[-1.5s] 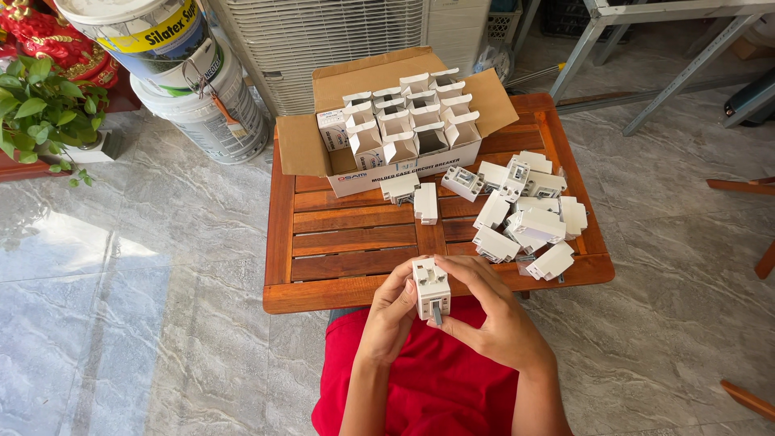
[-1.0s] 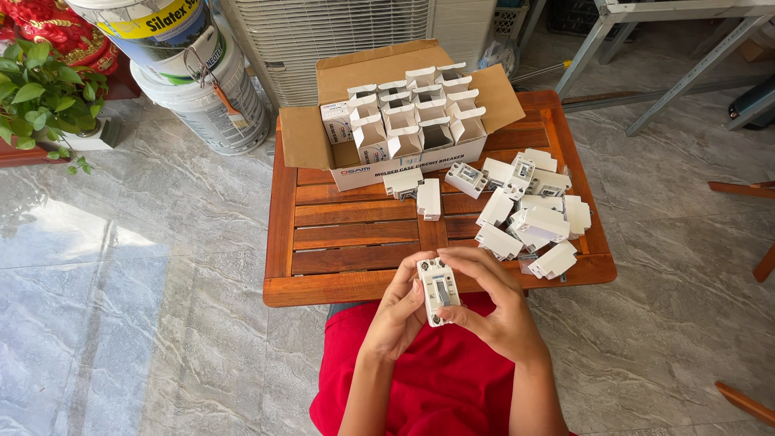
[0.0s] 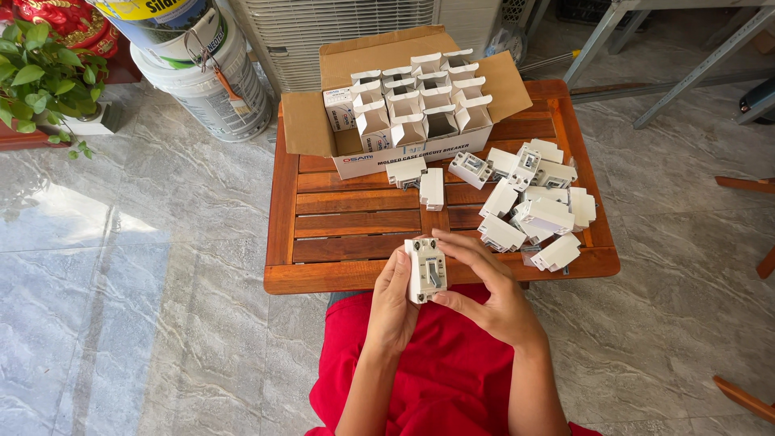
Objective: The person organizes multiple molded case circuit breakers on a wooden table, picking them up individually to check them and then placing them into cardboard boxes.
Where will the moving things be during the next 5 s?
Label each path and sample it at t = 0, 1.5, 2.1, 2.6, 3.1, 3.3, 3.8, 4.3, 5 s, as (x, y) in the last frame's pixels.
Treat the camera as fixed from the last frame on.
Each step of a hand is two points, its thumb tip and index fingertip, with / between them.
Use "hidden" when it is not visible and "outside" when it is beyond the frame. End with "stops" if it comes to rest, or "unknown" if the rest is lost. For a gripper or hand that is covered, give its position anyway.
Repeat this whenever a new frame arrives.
white circuit breaker: (426, 269) (422, 259) (423, 255) (430, 256) (429, 262) (427, 266) (437, 274) (444, 273) (455, 276)
left hand: (400, 252)/(419, 240) (403, 256)/(423, 235) (400, 265)/(406, 229) (409, 266)/(412, 229) (409, 263)/(412, 226) (408, 264)/(417, 232) (415, 265)/(427, 254) (424, 264)/(438, 275) (437, 269)/(458, 298)
right hand: (434, 295)/(433, 246) (420, 288)/(427, 266) (442, 274)/(444, 241) (449, 277)/(452, 242) (446, 284)/(447, 241) (442, 288)/(442, 242) (452, 275)/(442, 250) (466, 258)/(457, 272) (474, 238)/(448, 258)

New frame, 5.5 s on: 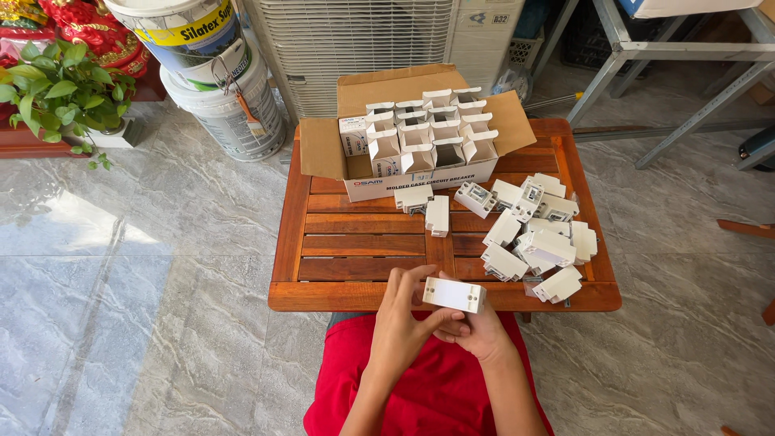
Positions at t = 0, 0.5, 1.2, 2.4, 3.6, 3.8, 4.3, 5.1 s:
white circuit breaker: (454, 294) (436, 287) (440, 279) (468, 286) (419, 275) stops
small white cardboard box: (385, 156) (385, 156) (385, 156) (362, 185) (423, 275) stops
small clear bag of screws: (575, 197) (575, 197) (575, 197) (575, 197) (575, 197) (575, 197) (575, 197) (583, 211)
left hand: (460, 312)/(435, 269) (452, 300)/(431, 283) (426, 284)/(449, 281) (355, 186)/(350, 178) (437, 297)/(410, 266) (439, 297)/(408, 263) (441, 297)/(411, 261) (447, 289)/(411, 258)
right hand: (450, 279)/(436, 291) (454, 280)/(440, 283) (428, 288)/(440, 275) (461, 292)/(469, 269) (418, 285)/(433, 261) (422, 288)/(435, 266) (426, 296)/(431, 282) (581, 201)/(584, 205)

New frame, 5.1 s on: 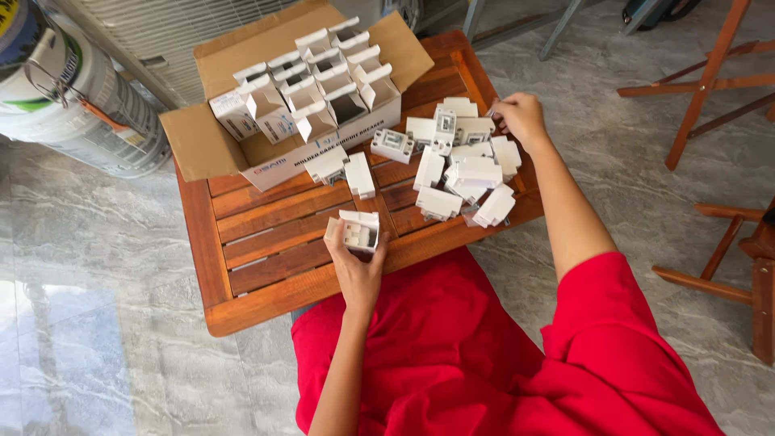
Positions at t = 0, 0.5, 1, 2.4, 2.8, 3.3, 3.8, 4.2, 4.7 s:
small white cardboard box: (358, 234) (358, 229) (356, 228) (350, 236) (355, 234) (328, 224) (243, 108) (229, 101) (239, 115)
small clear bag of screws: (495, 114) (415, 177) (356, 233) hidden hidden hidden hidden hidden hidden
left hand: (386, 236)/(340, 219) (380, 230)/(334, 215) (375, 232)/(321, 221) (366, 238)/(325, 229) (367, 239)/(338, 219) (330, 243)/(316, 216) (241, 118)/(228, 86) (232, 112)/(218, 80) (243, 129)/(230, 101)
right hand: (490, 105)/(494, 108) (424, 172)/(417, 160) (358, 227)/(356, 229) (352, 240)/(345, 235) (352, 245)/(344, 240) (348, 245)/(335, 225) (284, 174)/(269, 153) (288, 169)/(270, 149) (293, 169)/(271, 150)

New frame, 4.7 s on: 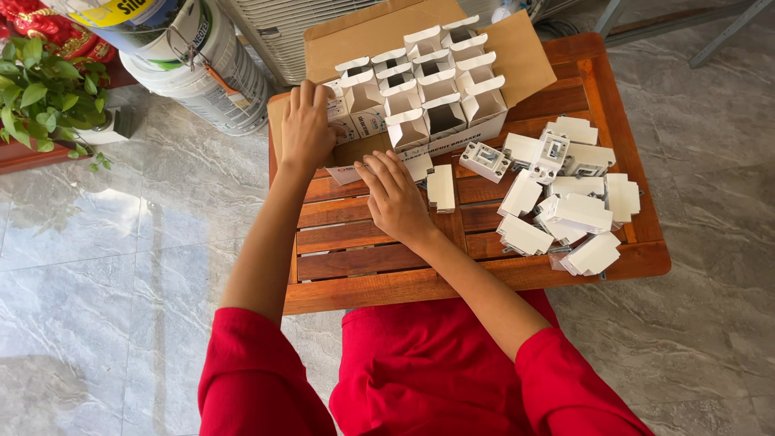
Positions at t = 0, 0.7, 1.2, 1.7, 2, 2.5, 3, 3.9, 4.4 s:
white circuit breaker: (441, 188) (443, 189) (432, 228) (436, 237) (439, 227) (430, 223) (433, 227) (441, 303) (468, 412)
left hand: (333, 129)/(327, 101) (410, 230)/(394, 208) (425, 249)/(417, 211) (449, 266)/(426, 215) (442, 260)/(422, 219) (434, 253)/(420, 215) (434, 257)/(418, 223) (447, 345)/(432, 306) outside/(450, 433)
right hand: (374, 184)/(356, 163) (426, 205)/(450, 196) (428, 249)/(434, 216) (457, 238)/(466, 210) (448, 246)/(452, 218) (440, 252)/(443, 222) (440, 258)/(448, 224) (443, 353)/(451, 303) outside/(479, 420)

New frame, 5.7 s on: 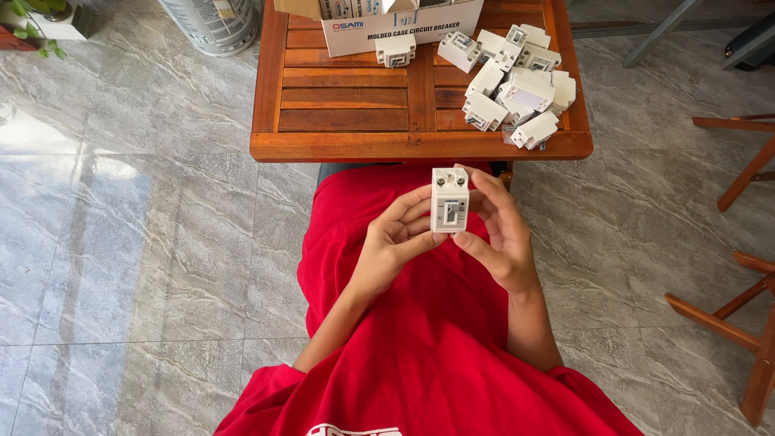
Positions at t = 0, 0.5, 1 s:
right hand: (455, 235)/(473, 176) (451, 229)/(451, 196) (452, 223)/(442, 212)

